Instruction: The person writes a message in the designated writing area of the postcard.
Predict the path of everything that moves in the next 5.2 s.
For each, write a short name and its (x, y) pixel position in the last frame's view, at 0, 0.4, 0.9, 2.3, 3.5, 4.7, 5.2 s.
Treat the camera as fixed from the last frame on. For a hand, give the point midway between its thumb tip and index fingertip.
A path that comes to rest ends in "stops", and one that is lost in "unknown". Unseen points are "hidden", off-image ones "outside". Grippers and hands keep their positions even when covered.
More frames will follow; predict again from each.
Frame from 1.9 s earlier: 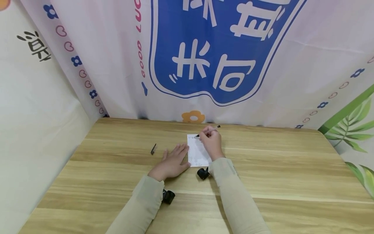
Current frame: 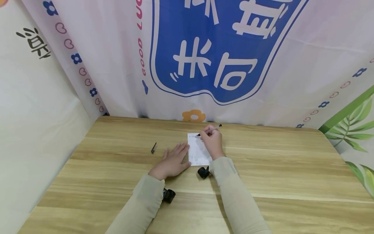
clear pen with black grip: (208, 131) (208, 131) (208, 131) (208, 131) (224, 133) (223, 145) (223, 145)
right hand: (197, 132) (197, 132) (197, 132) (197, 132) (212, 132) (212, 144) (211, 144)

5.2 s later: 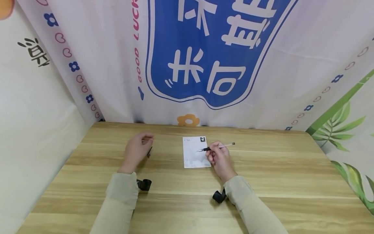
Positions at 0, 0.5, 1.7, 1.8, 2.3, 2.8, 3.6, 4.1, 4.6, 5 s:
clear pen with black grip: (216, 147) (216, 147) (215, 147) (215, 147) (215, 147) (215, 147) (212, 148) (211, 148) (209, 149) (207, 150)
pen cap with black clip: (150, 153) (150, 153) (150, 151) (150, 151) (153, 151) (160, 149) (174, 153) (180, 155) (184, 156) (185, 156)
left hand: (148, 138) (143, 146) (147, 152) (147, 152) (147, 153) (154, 151) (167, 153) (173, 155) (177, 156) (177, 156)
right hand: (205, 146) (204, 146) (204, 147) (204, 147) (204, 146) (203, 146) (200, 147) (200, 147) (199, 148) (197, 149)

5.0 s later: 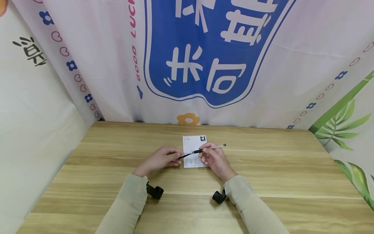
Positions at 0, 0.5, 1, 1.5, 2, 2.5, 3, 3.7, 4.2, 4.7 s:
clear pen with black grip: (207, 150) (205, 150) (205, 150) (206, 149) (207, 150) (207, 150) (208, 151) (203, 151) (196, 156) (196, 161)
pen cap with black clip: (185, 155) (187, 155) (189, 155) (190, 153) (191, 153) (192, 152) (193, 153) (187, 147) (183, 145) (187, 148)
left hand: (177, 155) (179, 156) (180, 157) (182, 155) (182, 154) (183, 154) (184, 154) (177, 145) (175, 141) (178, 142)
right hand: (197, 149) (195, 150) (195, 150) (196, 149) (197, 150) (198, 150) (198, 150) (193, 149) (188, 152) (189, 154)

